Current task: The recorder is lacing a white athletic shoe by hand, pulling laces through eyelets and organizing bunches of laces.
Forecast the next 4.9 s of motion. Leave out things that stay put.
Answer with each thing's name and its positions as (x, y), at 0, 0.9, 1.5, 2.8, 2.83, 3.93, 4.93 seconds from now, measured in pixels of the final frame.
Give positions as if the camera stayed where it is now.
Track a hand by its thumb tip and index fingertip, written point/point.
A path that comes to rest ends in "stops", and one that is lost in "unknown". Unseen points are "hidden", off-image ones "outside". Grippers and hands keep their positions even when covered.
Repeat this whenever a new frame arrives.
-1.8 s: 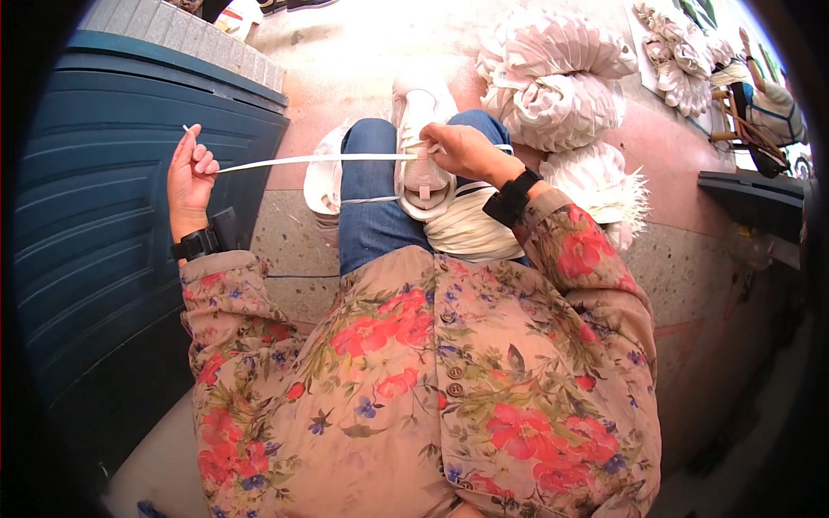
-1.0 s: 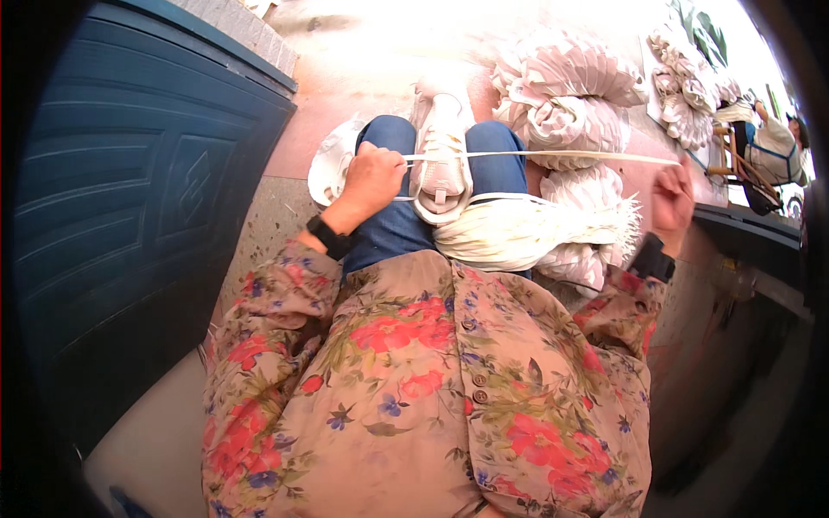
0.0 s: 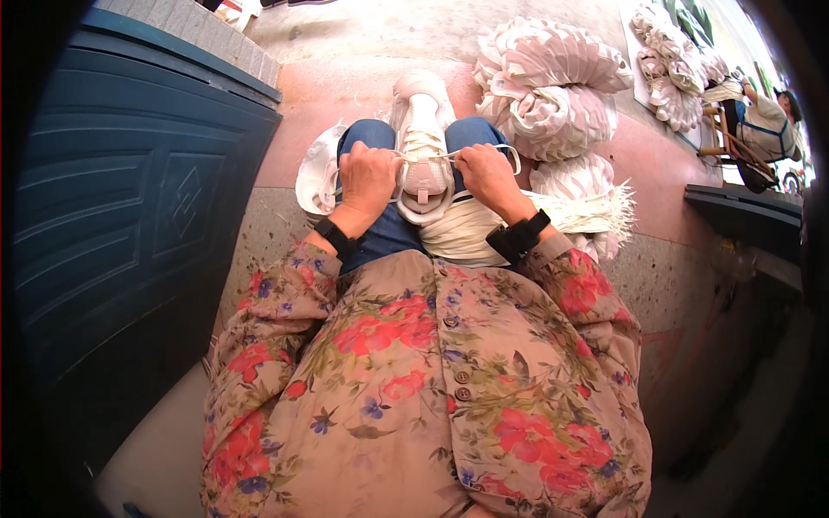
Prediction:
white shoelace: (425, 157) (460, 144) (430, 140) (414, 150) (414, 150) (441, 134) (420, 147)
left hand: (403, 164)/(394, 165) (435, 149)/(428, 146) (447, 113)/(444, 110) (393, 134)/(391, 119) (393, 133)/(392, 119) (399, 113)/(408, 120) (386, 175)/(384, 180)
right hand: (460, 162)/(464, 165) (451, 171)/(457, 168) (442, 162)/(441, 162) (411, 169)/(413, 166) (410, 169)/(413, 166) (613, 42)/(598, 28) (458, 167)/(460, 167)

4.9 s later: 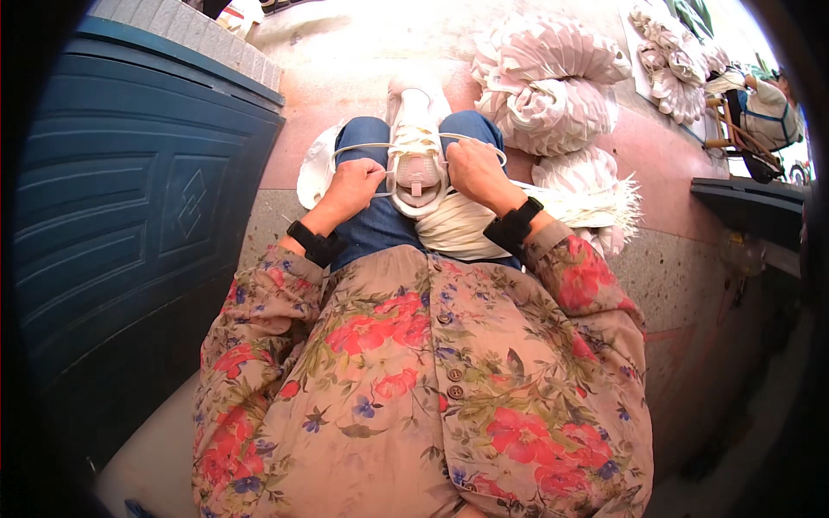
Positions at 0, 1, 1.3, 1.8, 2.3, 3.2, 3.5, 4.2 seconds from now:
white and pink shoe upper: (416, 155) (419, 154) (421, 153) (417, 153) (423, 153) (443, 192) stops
white shoelace: (416, 142) (417, 143) (419, 141) (415, 143) (417, 142) (420, 166) stops
white and pink shoe upper: (317, 168) (317, 168) (317, 168) (317, 168) (317, 168) (317, 168) (313, 179) (301, 180)
left hand: (382, 172)/(381, 177) (395, 158)/(390, 164) (401, 164)/(396, 166) (389, 164)/(383, 167) (406, 169)/(404, 167) (297, 179)/(288, 170) (304, 189)/(294, 176) (286, 170)/(283, 180)
right hand: (455, 162)/(458, 162) (454, 162)/(451, 162) (454, 165)/(452, 163) (448, 167)/(446, 162) (439, 167)/(436, 163) (479, 192)/(478, 186) (479, 201)/(480, 204) (618, 105)/(613, 73)

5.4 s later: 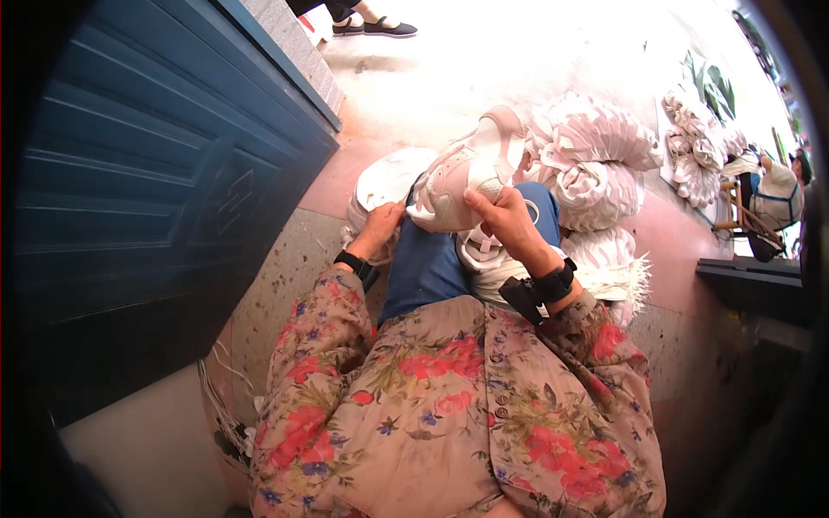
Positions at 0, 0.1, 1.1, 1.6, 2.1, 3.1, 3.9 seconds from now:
white and pink shoe upper: (464, 175) (479, 190) (496, 221) (493, 210) (514, 220) (495, 224) (494, 224)
white shoelace: hidden hidden (556, 260) (502, 239) (471, 236) (551, 237) (523, 234)
left hand: (401, 206)/(402, 214) (381, 209)/(377, 219) (466, 271)/(481, 259) (467, 265)/(484, 258) (485, 223)/(481, 231) (470, 221)/(465, 203) (482, 184)/(480, 182)
right hand: (470, 195)/(467, 208) (505, 200)/(496, 207) (579, 233)/(573, 242) (505, 225)/(514, 226) (477, 248)/(464, 253) (607, 223)/(596, 213) (526, 233)/(519, 235)

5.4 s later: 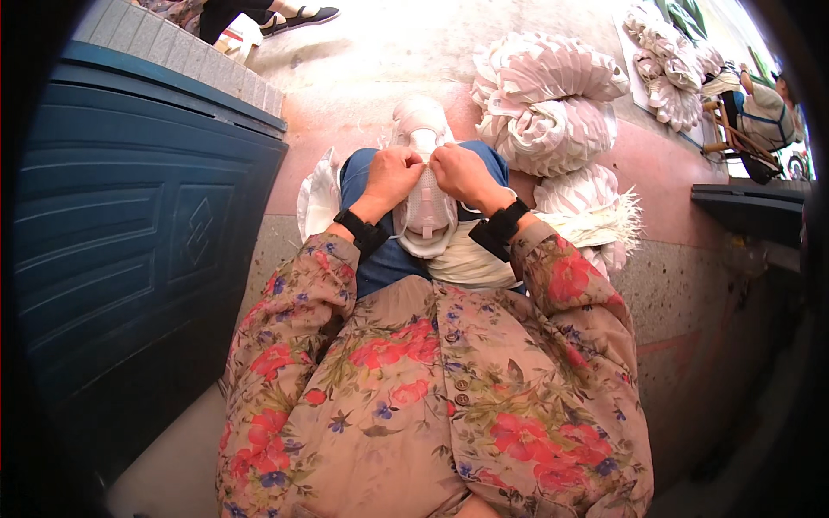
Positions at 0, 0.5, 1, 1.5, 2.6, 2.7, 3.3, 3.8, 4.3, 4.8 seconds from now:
white and pink shoe upper: (426, 201) (426, 203) (431, 197) (431, 197) (425, 196) (427, 197) (426, 196) (443, 199) (456, 200) (439, 201)
white shoelace: (426, 162) (422, 161) (424, 165) (417, 181) (420, 166) (421, 164) (426, 166) (443, 168) (454, 172) (436, 170)
left hand: (422, 163)/(417, 162) (421, 167)/(415, 159) (184, 173)/(187, 179) (116, 225)/(118, 225) (398, 170)/(395, 169) (397, 170)/(395, 169) (408, 167)/(402, 167) (425, 183)/(416, 179) (434, 179)/(429, 181) (420, 178)/(417, 178)
right hand: (437, 162)/(440, 166) (429, 161)/(424, 151) (545, 190)/(542, 184) (764, 211)/(766, 202) (447, 168)/(448, 169) (448, 168)/(449, 170) (446, 167)/(451, 165) (466, 178)/(467, 180) (479, 177)/(473, 174) (462, 184)/(454, 176)

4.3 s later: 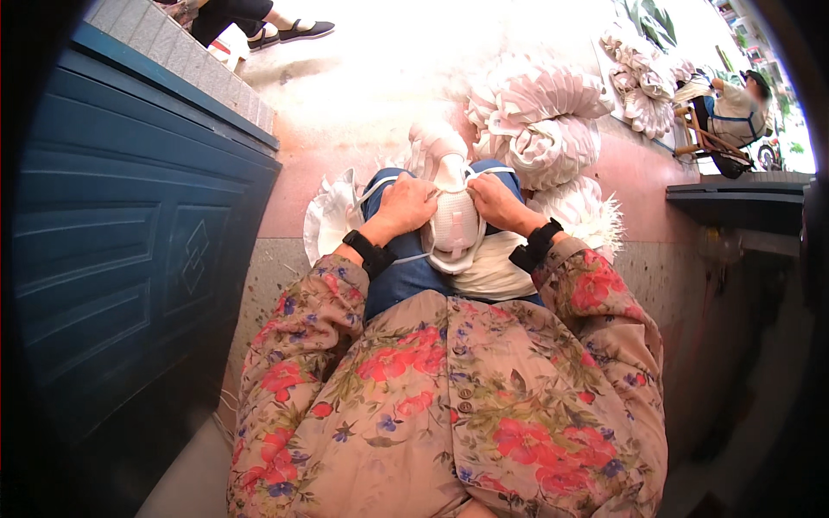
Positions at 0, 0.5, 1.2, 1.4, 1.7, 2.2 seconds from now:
white and pink shoe upper: (453, 215) (437, 216) (420, 209) stops
white shoelace: (451, 188) (434, 186) (424, 182) (407, 181) (409, 178) (430, 180)
left hand: (432, 195)/(427, 197) (419, 194)/(415, 194) (405, 194)/(408, 187) (405, 191)/(407, 187) (409, 194)/(407, 184) (426, 175)/(419, 178)
right hand: (474, 193)/(469, 190) (459, 200)/(451, 192) (407, 224)/(411, 216) (413, 197)/(420, 193) (420, 195)/(425, 195) (441, 167)/(435, 169)

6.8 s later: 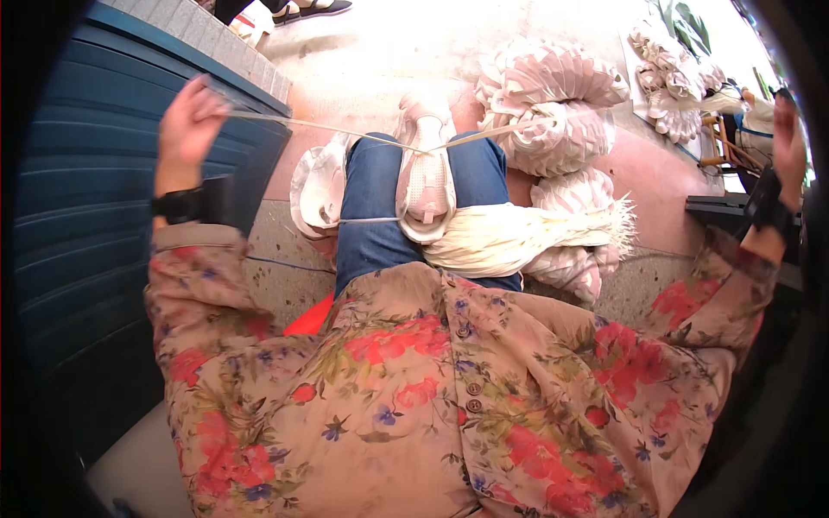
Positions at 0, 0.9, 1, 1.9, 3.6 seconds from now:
white shoelace: (426, 152) (426, 156) (426, 156) (424, 158) (467, 142)
left hand: (202, 84)/(196, 99) (402, 164)/(409, 165) (401, 166)/(406, 169) (398, 158)/(392, 161) (459, 137)/(453, 123)

